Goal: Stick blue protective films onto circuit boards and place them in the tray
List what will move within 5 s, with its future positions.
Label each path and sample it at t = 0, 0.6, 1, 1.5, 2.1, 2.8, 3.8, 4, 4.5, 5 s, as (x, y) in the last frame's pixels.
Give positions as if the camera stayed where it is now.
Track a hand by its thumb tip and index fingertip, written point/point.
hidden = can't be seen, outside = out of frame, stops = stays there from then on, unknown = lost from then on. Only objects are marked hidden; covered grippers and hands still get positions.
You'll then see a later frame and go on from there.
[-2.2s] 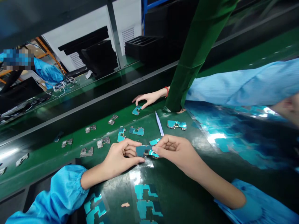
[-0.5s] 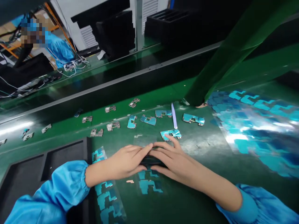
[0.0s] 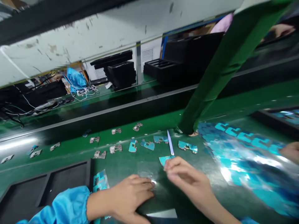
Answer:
small circuit board: (137, 127) (139, 124) (144, 126) (161, 148) (163, 161) (165, 162) (164, 162) (167, 161) (182, 145) (201, 143)
blue protective film: hidden (175, 152) (177, 143) (173, 149) (161, 159) (163, 160) (162, 161) (164, 160) (180, 145) (200, 143)
left hand: outside/(159, 200) (142, 127)/(135, 124) (144, 131)/(140, 126) (158, 156)/(152, 143) (158, 167)/(157, 151) (159, 168)/(158, 156) (162, 169)/(157, 156) (163, 169)/(157, 155) (177, 142)/(171, 143) (181, 157)/(177, 155)
right hand: (169, 174)/(168, 175) (185, 150)/(181, 148) (189, 150)/(181, 146) (179, 154)/(179, 153) (172, 162)/(174, 162) (171, 161)/(172, 161) (170, 159)/(174, 160) (170, 157)/(172, 154) (197, 143)/(199, 140) (217, 139)/(215, 137)

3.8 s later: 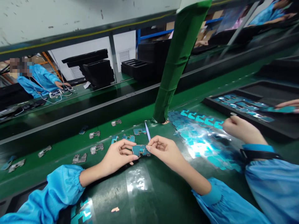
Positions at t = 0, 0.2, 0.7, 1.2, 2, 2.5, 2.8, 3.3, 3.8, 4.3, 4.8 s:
small circuit board: (141, 151) (143, 149) (156, 132) (169, 127) hidden hidden hidden hidden hidden hidden hidden
small circuit board: (116, 122) (116, 122) (116, 122) (116, 122) (116, 122) (116, 122) (116, 122) (112, 127) (131, 132) (143, 147) (143, 148)
blue protective film: (140, 150) (141, 149) (154, 133) (168, 127) hidden hidden hidden hidden hidden hidden hidden
blue protective film: hidden hidden hidden hidden (137, 200) (136, 197) (138, 150) (148, 142) (145, 139) (138, 147) (139, 147)
left hand: (140, 158)/(135, 147) (141, 158)/(136, 146) (152, 130)/(147, 133) (155, 143)/(153, 142) (138, 208)/(132, 177) (139, 214)/(137, 186) outside/(143, 196) (112, 131)/(109, 127) (127, 137)/(125, 128) (140, 156)/(138, 140) (139, 156)/(137, 141)
right hand: (146, 147)/(150, 148) (146, 145)/(148, 142) (166, 127)/(168, 125) (180, 122)/(179, 121) (140, 195)/(133, 179) (140, 181)/(137, 186) (148, 150)/(147, 150) (151, 141)/(150, 140) (154, 140)/(156, 140) (149, 146)/(152, 147) (148, 145)/(152, 147)

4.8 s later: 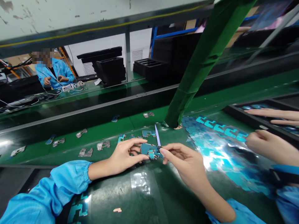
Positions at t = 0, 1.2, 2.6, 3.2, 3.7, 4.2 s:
small circuit board: (151, 151) (153, 152) (152, 151) (172, 138) stops
clear film backing sheet: (144, 194) (144, 194) (144, 194) (144, 194) (146, 193) (148, 212)
blue protective film: (150, 150) (149, 151) (149, 151) (170, 138) stops
left hand: (149, 159)/(147, 143) (150, 161)/(145, 148) (149, 159)/(146, 145) (154, 202)/(157, 180) outside/(149, 182) outside/(153, 200)
right hand: (160, 149)/(163, 151) (159, 150)/(161, 151) (160, 148)/(160, 135) (176, 135)/(179, 133) outside/(151, 193) outside

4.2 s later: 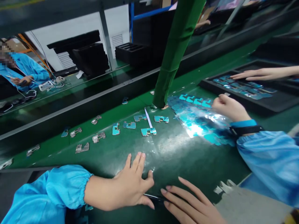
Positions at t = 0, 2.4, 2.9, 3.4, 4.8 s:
small circuit board: (96, 119) (96, 119) (90, 127) hidden (138, 136)
clear film backing sheet: (149, 184) (133, 210) (115, 176) stops
blue protective film: (158, 202) hidden (148, 132) (148, 112) (137, 136)
left hand: (157, 210)/(152, 173) outside (92, 130)/(90, 125) unknown

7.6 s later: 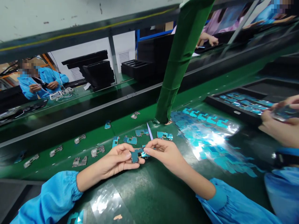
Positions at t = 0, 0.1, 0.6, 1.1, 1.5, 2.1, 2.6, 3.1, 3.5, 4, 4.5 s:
small circuit board: (139, 155) (139, 155) (139, 155) (152, 135) (168, 144) hidden hidden hidden (169, 147) stops
circuit board with blue film: hidden hidden hidden hidden hidden hidden hidden hidden (124, 118) (139, 123) (188, 161)
clear film backing sheet: (108, 204) (108, 204) (108, 204) (108, 204) (115, 189) (122, 171) (124, 173) (155, 190) (152, 197) (133, 205) hidden
blue protective film: (138, 155) (138, 155) (137, 155) (150, 135) (166, 144) hidden hidden hidden (167, 146) stops
left hand: (132, 155)/(132, 152) (132, 154)/(132, 152) (132, 154)/(133, 151) (137, 158)/(136, 148) (145, 200)/(147, 189) (139, 172)/(144, 173) (144, 191)/(154, 189) (141, 187)/(145, 161) (130, 120)/(128, 111) (145, 130)/(142, 114) (192, 173)/(209, 159)
right hand: (144, 149)/(146, 151) (143, 149)/(145, 151) (143, 148)/(146, 149) (157, 134)/(156, 134) (172, 142)/(175, 143) (152, 138)/(152, 133) (158, 130)/(159, 121) (175, 127)/(171, 121) (143, 181)/(138, 167) (131, 222)/(115, 206) (124, 221)/(133, 207)

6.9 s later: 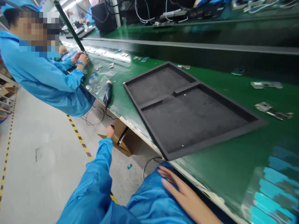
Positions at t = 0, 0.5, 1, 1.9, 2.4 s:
strip of blue films: (276, 190) (276, 190) outside hidden hidden
right hand: (164, 181)/(160, 169) outside outside unknown

